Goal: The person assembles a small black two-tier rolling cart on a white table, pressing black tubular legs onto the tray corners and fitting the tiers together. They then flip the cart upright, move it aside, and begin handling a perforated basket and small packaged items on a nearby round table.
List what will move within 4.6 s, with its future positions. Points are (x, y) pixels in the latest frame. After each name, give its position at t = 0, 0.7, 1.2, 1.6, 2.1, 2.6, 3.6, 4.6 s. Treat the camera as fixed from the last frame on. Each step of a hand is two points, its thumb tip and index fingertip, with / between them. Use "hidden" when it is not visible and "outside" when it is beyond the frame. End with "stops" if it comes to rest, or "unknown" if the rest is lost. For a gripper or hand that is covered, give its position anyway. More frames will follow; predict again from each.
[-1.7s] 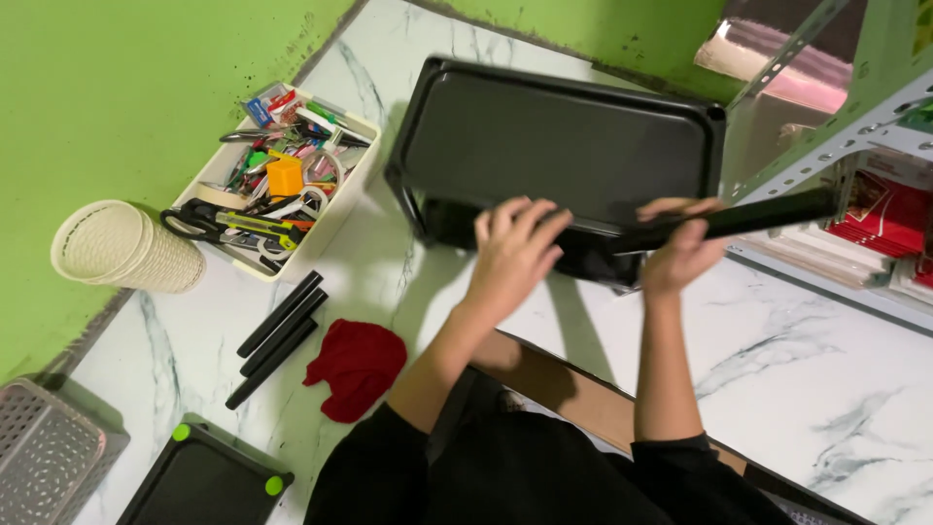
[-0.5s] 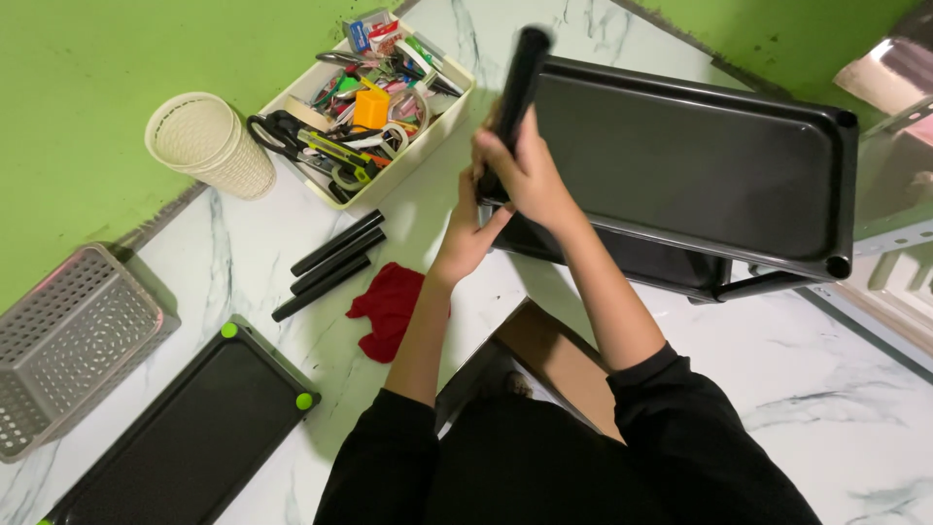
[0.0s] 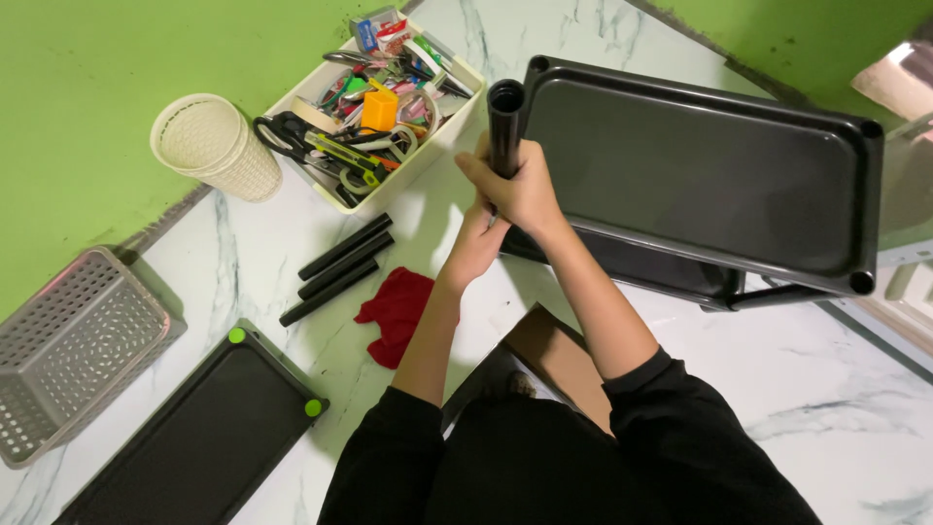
black two-tier cart frame: (685, 182) (696, 190) (692, 189) (699, 182) (704, 198) (684, 144) (704, 171) (704, 170)
black tubular leg: (504, 146) (510, 149) (500, 136) (493, 130) (497, 137) (485, 137) (505, 145) (507, 143)
left hand: (513, 206)/(502, 169) (521, 227)/(520, 197) (516, 209)/(508, 172) (519, 212)/(519, 191) (521, 205)/(522, 189) (526, 201)/(519, 180) (523, 200)/(517, 177) (526, 203)/(516, 173)
right hand: (462, 164)/(482, 179) (471, 176)/(495, 195) (485, 154)/(494, 168) (488, 141)/(498, 162) (497, 135)/(516, 155) (486, 159)/(518, 166) (511, 118)/(518, 138) (509, 126)/(518, 144)

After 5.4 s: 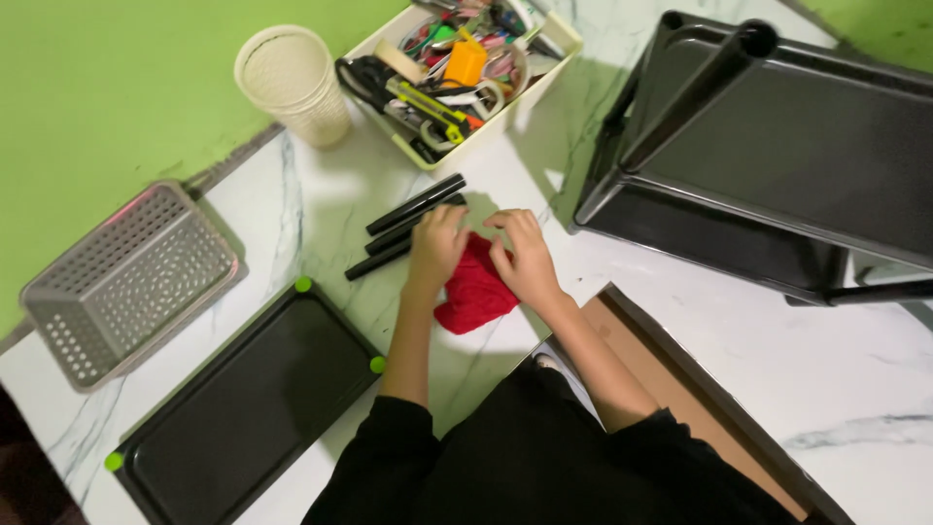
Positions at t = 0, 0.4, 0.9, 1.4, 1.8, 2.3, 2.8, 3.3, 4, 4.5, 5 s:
black two-tier cart frame: (780, 168) (780, 168) (780, 168) (780, 168) (780, 168) (744, 186) (761, 213) (773, 218) (785, 215) (784, 217) (776, 216)
black tubular leg: (391, 254) (406, 247) (477, 202) (817, 156) outside outside outside outside stops
left hand: (467, 230)/(468, 210) (434, 254)/(429, 229) (492, 207)/(479, 179) (569, 129)/(582, 119) (626, 66)/(624, 15) (615, 62)/(617, 46) (633, 79)/(640, 59) (652, 76)/(661, 44) (646, 76)/(654, 60) (645, 80)/(645, 62) (648, 80)/(647, 68)
right hand: (496, 238)/(493, 223) (469, 253)/(462, 240) (489, 248)/(491, 205) (684, 201)/(695, 174) outside (629, 16)/outside outside/(651, 8) outside/(645, 5) outside/(655, 28) outside/(648, 27) (630, 8)/(657, 30)

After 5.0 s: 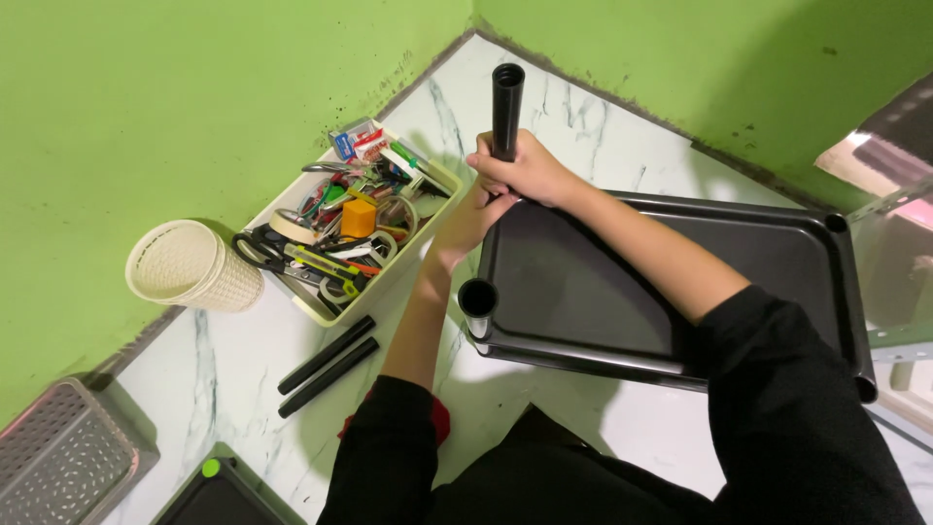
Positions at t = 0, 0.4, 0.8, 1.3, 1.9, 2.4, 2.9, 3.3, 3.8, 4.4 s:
black two-tier cart frame: (649, 295) (650, 290) (643, 281) (651, 244) (651, 228) (652, 229) (672, 228) (636, 232) stops
black tubular leg: (504, 128) (495, 130) (496, 124) (489, 99) (501, 83) (502, 85) (517, 83) (510, 117) stops
black tubular leg: (328, 378) (328, 378) (328, 378) (328, 378) (328, 378) (328, 378) (328, 378) (328, 378) (328, 378) (298, 386)
black tubular leg: (327, 354) (327, 354) (327, 354) (327, 354) (327, 354) (327, 354) (327, 354) (327, 354) (327, 354) (300, 371)
left hand: (514, 198)/(513, 188) (509, 189)/(489, 160) (510, 191)/(499, 172) (508, 164)/(489, 123) (510, 151)/(514, 137) (510, 154)/(512, 132) (516, 141)/(522, 126) (495, 201)/(487, 179) (375, 350)/(361, 327) (343, 375)/(324, 357)
right hand: (468, 158)/(495, 171) (468, 144)/(485, 165) (462, 158)/(487, 164) (469, 111)/(481, 129) (473, 108)/(486, 120) (481, 109)/(495, 104) (499, 125)/(516, 104) (564, 241)/(561, 228) (423, 378)/(415, 372) (398, 393)/(391, 385)

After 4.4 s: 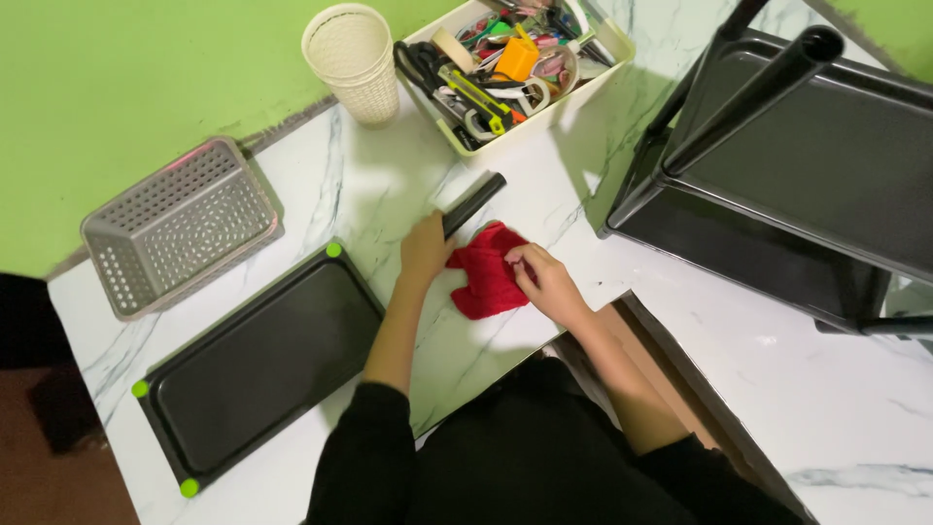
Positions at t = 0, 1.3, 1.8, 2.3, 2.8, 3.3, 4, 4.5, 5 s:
black tubular leg: (455, 219) outside outside outside outside outside outside outside outside
black tubular leg: (458, 206) outside outside outside outside outside outside outside outside
left hand: (452, 240)/(440, 217) outside outside outside outside outside outside outside outside
right hand: (516, 267)/(512, 258) outside outside outside outside outside outside outside outside

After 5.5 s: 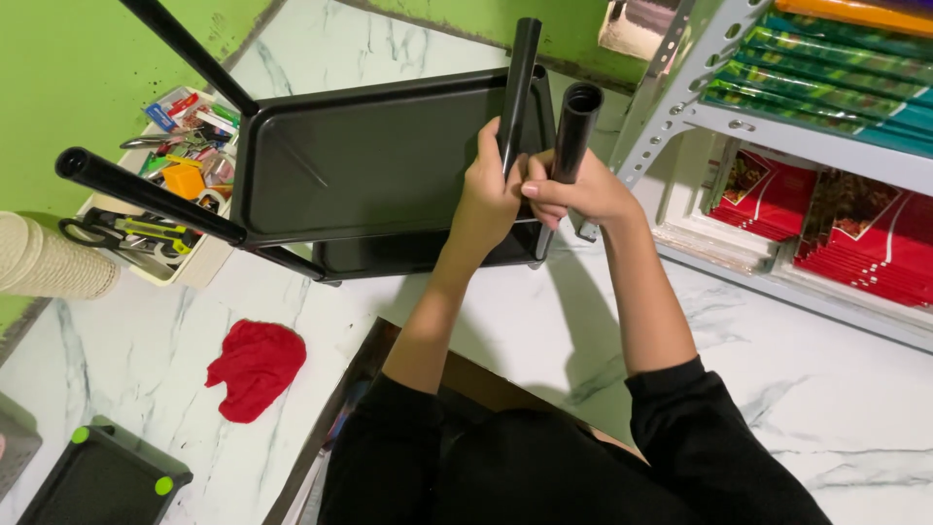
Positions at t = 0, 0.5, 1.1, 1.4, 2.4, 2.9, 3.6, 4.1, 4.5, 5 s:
black two-tier cart frame: (391, 169) (391, 169) (391, 169) (398, 174) (406, 185) (401, 178) (403, 181) (391, 173) stops
black tubular leg: (518, 99) (523, 96) (571, 16) outside outside outside outside (560, 13) (566, 13) (571, 15)
left hand: (523, 156)/(506, 120) (524, 157)/(504, 116) (543, 88)/(540, 44) (543, 83)/(540, 53) (543, 95)/(549, 71) (542, 92)/(538, 73) (536, 96)/(533, 85) (537, 110)/(533, 92) (544, 109)/(546, 85) (545, 111)/(548, 89)
right hand: (529, 184)/(554, 190) (537, 152)/(548, 178) (557, 36)/(559, 17) outside outside (522, 3)/(541, 21) (518, 33)/(533, 57) (534, 37)/(539, 61) (528, 25)/(538, 52) (529, 44)/(544, 63)

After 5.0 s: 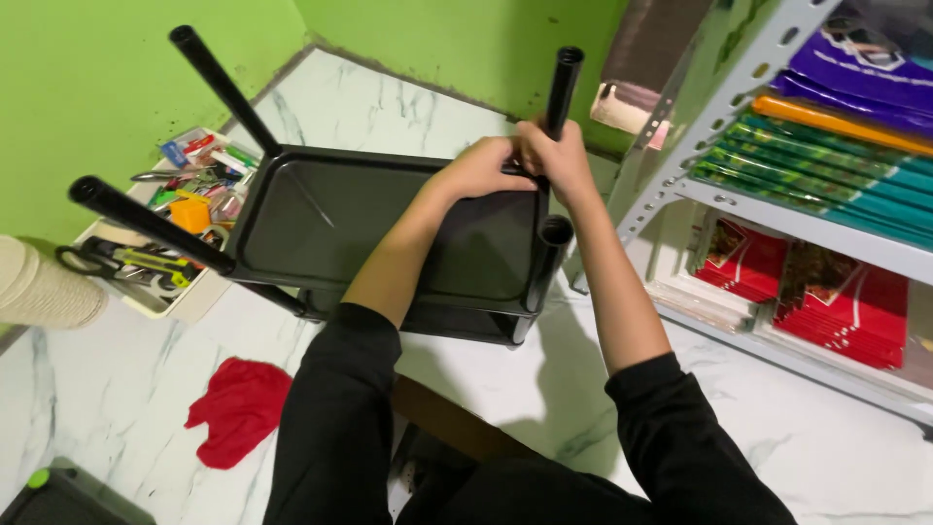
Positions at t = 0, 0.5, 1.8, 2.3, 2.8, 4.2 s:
black two-tier cart frame: (382, 233) (377, 235) (393, 214) (368, 224) (408, 220) (418, 222)
black tubular leg: (152, 225) (152, 225) (152, 225) (152, 225) (179, 185) (230, 195)
black tubular leg: (545, 262) (545, 262) (541, 241) (485, 260) stops
left hand: (531, 188)/(535, 167) (507, 176)/(513, 141) (499, 298)/(502, 265) (222, 252)/(197, 242) (259, 254)/(255, 233) (252, 256)/(261, 228)
right hand: (518, 130)/(531, 147) (549, 167)/(577, 142) (515, 258)/(572, 242) (264, 254)/(260, 223) (166, 196)/(197, 218) (192, 229)/(194, 187)

